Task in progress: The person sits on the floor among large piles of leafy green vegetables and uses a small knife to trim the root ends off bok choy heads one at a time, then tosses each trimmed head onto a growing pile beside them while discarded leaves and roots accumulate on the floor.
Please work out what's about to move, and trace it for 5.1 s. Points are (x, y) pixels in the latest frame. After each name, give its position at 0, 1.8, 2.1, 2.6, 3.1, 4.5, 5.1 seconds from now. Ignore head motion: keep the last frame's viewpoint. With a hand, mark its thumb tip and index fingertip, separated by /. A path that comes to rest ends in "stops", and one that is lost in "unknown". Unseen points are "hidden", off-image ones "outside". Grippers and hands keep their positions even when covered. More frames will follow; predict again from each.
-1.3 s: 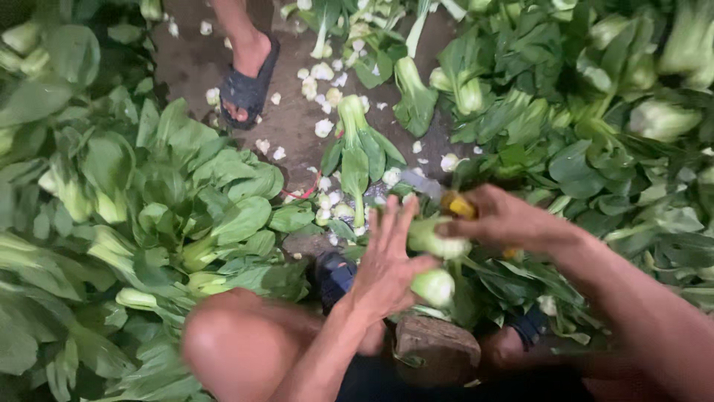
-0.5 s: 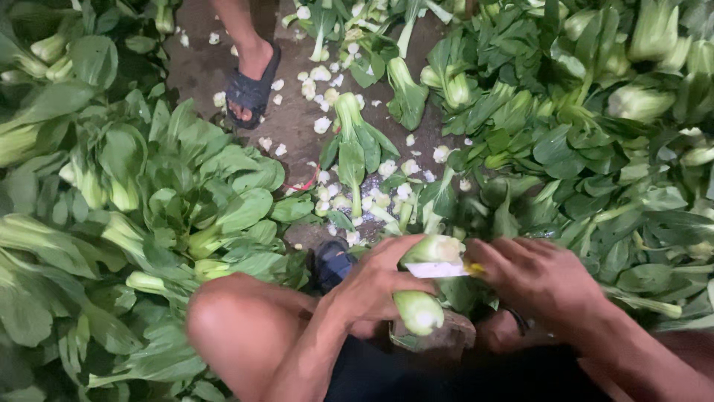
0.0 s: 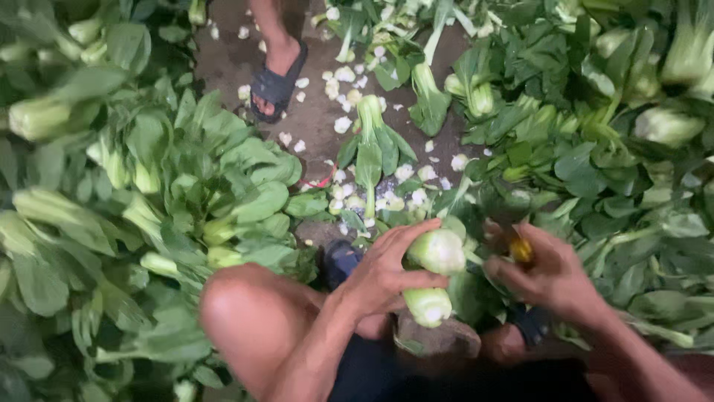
small knife with yellow handle: (517, 237) hidden (608, 233) (563, 245) (460, 263) (607, 167) (575, 199)
bok choy head with spread leaves: (371, 134) (371, 134) (376, 130) (414, 159) (450, 247) (436, 293) (463, 292)
slender bok choy head: hidden hidden hidden hidden hidden (608, 155) (519, 202)
left hand: (426, 299)/(447, 283) (314, 195)/(311, 165) (378, 154)/(368, 140) (414, 172)/(404, 139) (445, 270)/(438, 227) (453, 304)/(444, 292) (484, 314)/(482, 272)
right hand: (487, 262)/(491, 226) (529, 209)/(530, 194) (582, 266)/(579, 258) (550, 265)/(544, 252) (505, 300)/(488, 271) (611, 181)/(631, 152) (537, 231)/(534, 205)

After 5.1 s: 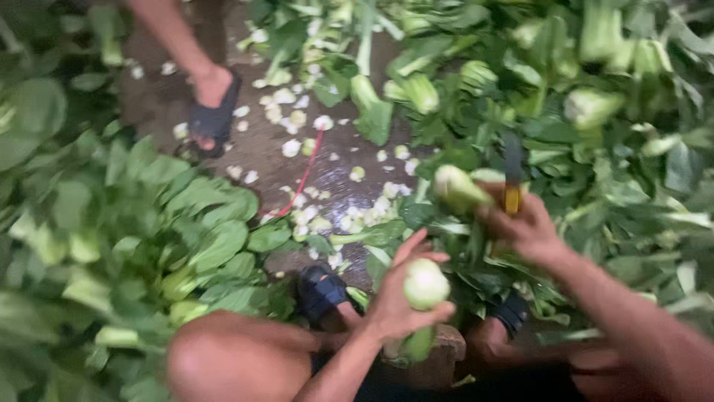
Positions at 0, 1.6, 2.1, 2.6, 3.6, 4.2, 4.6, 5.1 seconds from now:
small knife with yellow handle: (513, 181) hidden hidden (474, 193) (504, 238) (526, 219) (652, 225) (504, 266)
bok choy head with spread leaves: (424, 293) (14, 157) outside hidden hidden hidden hidden hidden
slender bok choy head: (466, 192) (47, 148) hidden hidden hidden hidden hidden hidden
round-based bok choy head: hidden hidden hidden hidden hidden (510, 220) (590, 229) (449, 272)
bunch of loose bok choy leaves: (420, 260) (420, 260) (420, 260) (420, 260) (447, 259) (468, 256) (575, 335) (566, 253)
left hand: (450, 308)/(440, 268) outside/(27, 147) (95, 399)/(103, 392) outside (450, 273)/(410, 239) (483, 290)/(458, 260) (584, 326)/(583, 286) (469, 304)/(456, 245)

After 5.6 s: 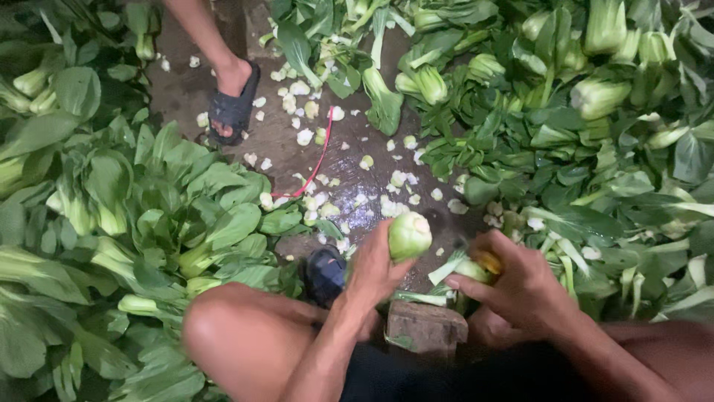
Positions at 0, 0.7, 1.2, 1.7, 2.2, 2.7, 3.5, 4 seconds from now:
small knife with yellow handle: (480, 256) (496, 216) (459, 234) (593, 144) (596, 101) (508, 172) (509, 225) (491, 254)
round-based bok choy head: (408, 238) (414, 249) (443, 288) (402, 253) (401, 245) (394, 246) (368, 246) (351, 254)
large thick bok choy head: (599, 97) (599, 97) (599, 97) (599, 97) (572, 108) (529, 145) (417, 242) (400, 251)
left hand: (419, 260)/(405, 225) (429, 270)/(419, 241) (433, 316)/(450, 274) (419, 265)/(404, 242) (425, 256)/(406, 237) (421, 256)/(404, 238) (399, 270)/(397, 216) (385, 279)/(379, 231)
right hand: (456, 279)/(466, 252) (497, 236)/(499, 230) (451, 285)/(445, 265) (575, 167)/(576, 148) (587, 123)/(597, 98) (515, 187)/(524, 180) (462, 261)/(442, 207) (467, 297)/(464, 241)

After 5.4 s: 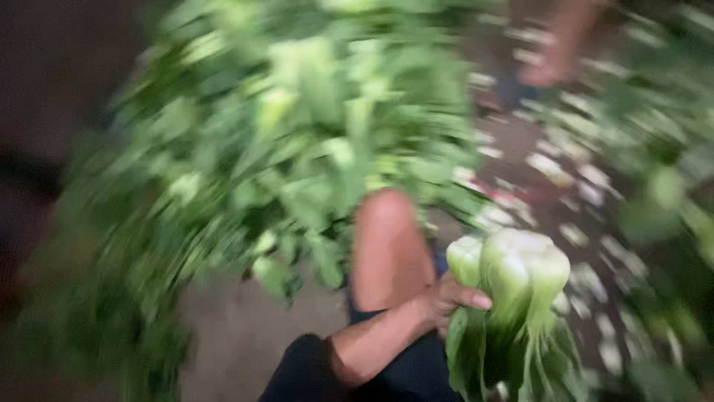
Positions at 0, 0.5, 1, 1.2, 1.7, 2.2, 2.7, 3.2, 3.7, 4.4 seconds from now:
round-based bok choy head: (466, 274) (139, 74) hidden hidden hidden hidden hidden hidden hidden hidden
large thick bok choy head: (522, 285) (178, 49) hidden hidden hidden hidden hidden hidden hidden hidden
left hand: (484, 301)/(505, 265) (128, 65)/(153, 77) (550, 299)/(589, 274) (530, 359)/(568, 344) (505, 375)/(534, 360) (611, 389)/outside outside/(617, 363) outside/(609, 399) outside/(584, 395) outside

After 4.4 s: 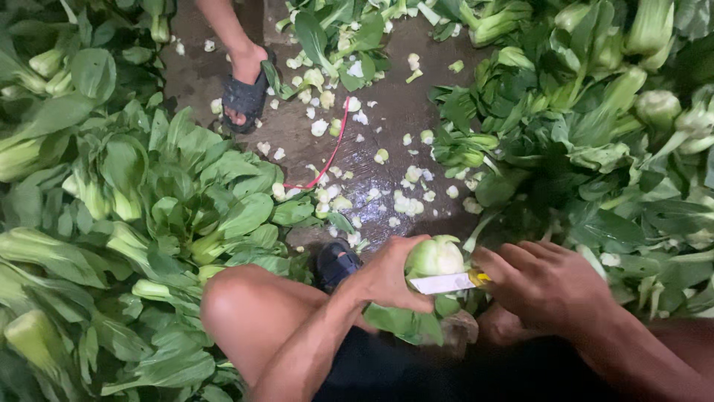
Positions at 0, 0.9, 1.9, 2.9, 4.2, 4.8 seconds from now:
small knife with yellow handle: (452, 281) (504, 222) (584, 81) (492, 230) (503, 234) (497, 249)
plump bok choy head: (435, 266) (430, 273) (406, 264) (439, 295) (420, 303) (435, 306)
bok choy head with pale base: hidden hidden (590, 91) (443, 232) (433, 244) (473, 265)
left hand: (431, 303)/(439, 262) (425, 309)/(443, 270) (425, 287)/(411, 248) (421, 301)/(447, 272) (415, 307)/(440, 282) (424, 325)/(455, 287)
right hand: (496, 295)/(486, 260) (489, 244)/(495, 228) (554, 107)/(596, 93) (460, 256)/(473, 204) (498, 247)/(503, 234) (495, 291)/(479, 245)

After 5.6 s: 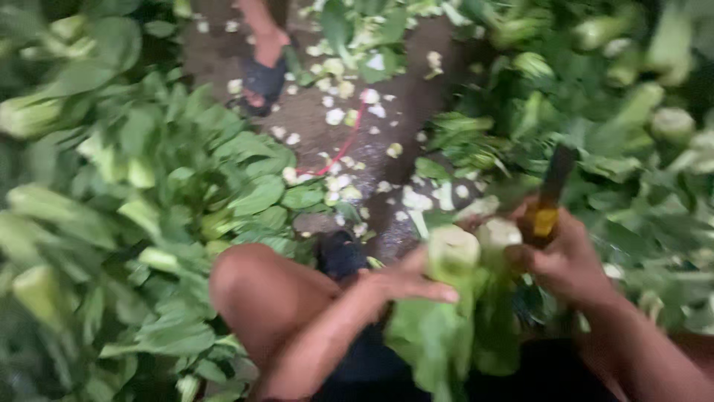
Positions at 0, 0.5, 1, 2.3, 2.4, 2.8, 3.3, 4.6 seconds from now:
small knife with yellow handle: (551, 199) (574, 183) (594, 169) (501, 220) (525, 222) (571, 203) (459, 248) (499, 162)
plump bok choy head: (448, 268) (129, 215) hidden hidden hidden hidden hidden hidden
bok choy head with pale base: (498, 255) (146, 184) hidden hidden hidden hidden hidden hidden
small slim bok choy head: hidden hidden hidden (451, 228) (445, 228) (440, 239) (435, 243) (427, 250)
small leafy bok choy head: (460, 132) (460, 132) (460, 132) (460, 132) (460, 132) (460, 132) (460, 132) (467, 153)
left hand: (449, 295)/(459, 231) (48, 249)/(68, 207) (304, 193)/(304, 154) (450, 243)/(446, 213) (444, 241)/(437, 214) (444, 255)/(438, 225) (441, 258)/(433, 233) (447, 266)/(436, 241)

